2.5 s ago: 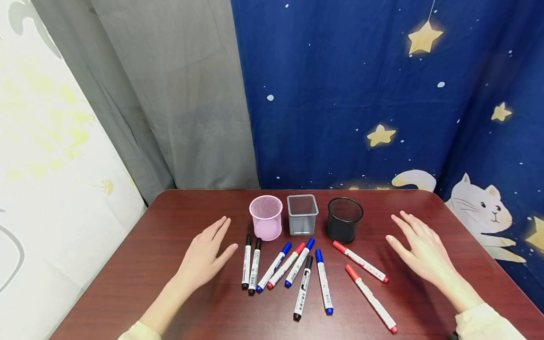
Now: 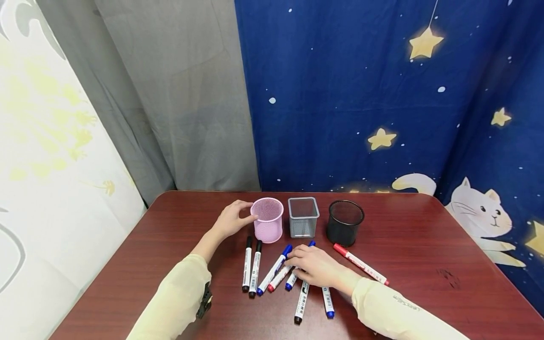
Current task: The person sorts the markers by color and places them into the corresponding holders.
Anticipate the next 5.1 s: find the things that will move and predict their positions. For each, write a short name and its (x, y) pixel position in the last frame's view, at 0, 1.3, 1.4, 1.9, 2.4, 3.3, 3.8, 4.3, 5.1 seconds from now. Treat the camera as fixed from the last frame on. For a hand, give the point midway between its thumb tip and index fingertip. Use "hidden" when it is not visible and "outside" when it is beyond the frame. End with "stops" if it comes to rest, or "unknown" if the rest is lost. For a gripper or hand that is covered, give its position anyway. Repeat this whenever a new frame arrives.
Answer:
red-capped white marker: (286, 268) (286, 271) (286, 271) (285, 272) (285, 274) (291, 231) (290, 209) (282, 193) (275, 187)
right hand: (284, 270) (281, 271) (281, 271) (281, 272) (280, 274) (286, 237) (284, 210) (276, 194) (269, 188)

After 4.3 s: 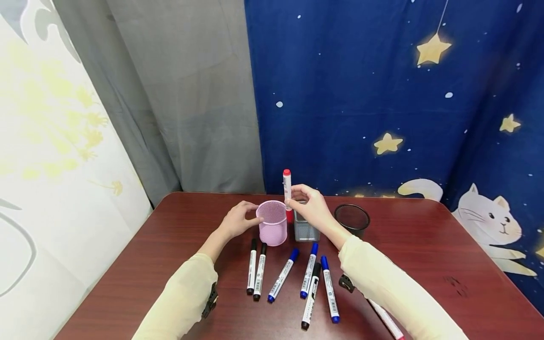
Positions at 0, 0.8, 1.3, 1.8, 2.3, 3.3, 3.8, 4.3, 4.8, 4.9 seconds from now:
red-capped white marker: (288, 195) (281, 190) (280, 194) (281, 198) (273, 217) stops
right hand: (282, 196) (275, 190) (274, 195) (275, 198) (280, 195) (318, 228) (343, 256) (363, 295) (363, 308) (364, 308)

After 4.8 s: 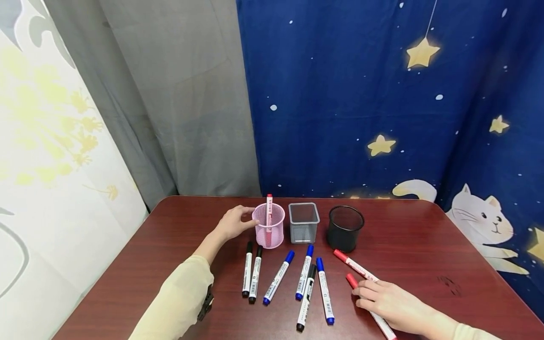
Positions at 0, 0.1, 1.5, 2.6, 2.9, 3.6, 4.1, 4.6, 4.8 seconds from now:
red-capped white marker: (371, 307) (370, 307) (349, 294) (322, 244) (319, 223) (304, 197) (292, 191) (280, 188) (276, 190)
right hand: (358, 309) (358, 309) (343, 298) (316, 250) (312, 227) (300, 198) (287, 190) (276, 187) (272, 189)

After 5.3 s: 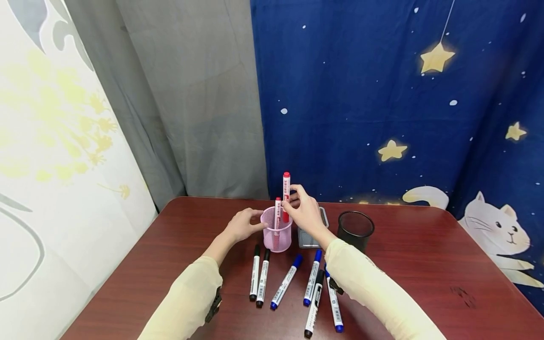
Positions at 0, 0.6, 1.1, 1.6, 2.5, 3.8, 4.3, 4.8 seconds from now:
red-capped white marker: (286, 197) (278, 232) stops
red-capped white marker: (371, 278) (371, 278) (371, 278) (371, 278) (371, 278) (371, 283) (371, 292) (370, 287)
right hand: (281, 196) (287, 193) (295, 192) (318, 212) (362, 266) (366, 286) (363, 293) (363, 288)

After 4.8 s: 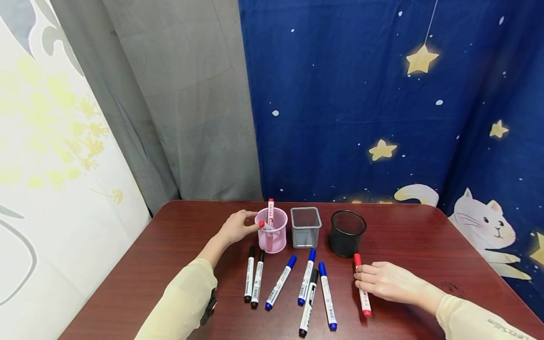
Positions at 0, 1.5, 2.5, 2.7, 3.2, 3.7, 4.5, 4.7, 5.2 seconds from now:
red-capped white marker: (362, 284) (316, 248) (303, 217) (300, 212) (292, 203) (283, 199) (277, 202) (278, 228) (278, 228)
right hand: (355, 286) (308, 248) (297, 218) (294, 214) (285, 203) (277, 199) (271, 201) (272, 200) (279, 199)

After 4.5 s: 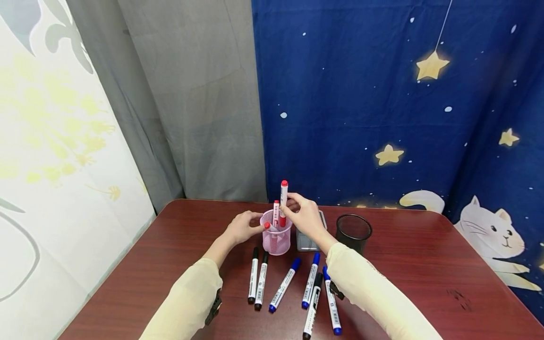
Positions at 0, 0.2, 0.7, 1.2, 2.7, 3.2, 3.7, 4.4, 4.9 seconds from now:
red-capped white marker: (283, 204) (283, 230) stops
left hand: (260, 222) (260, 222) (261, 223) (260, 223) (253, 218) (272, 266) (286, 291) (285, 302) (288, 304)
right hand: (278, 202) (279, 202) (285, 201) (302, 202) (316, 224) stops

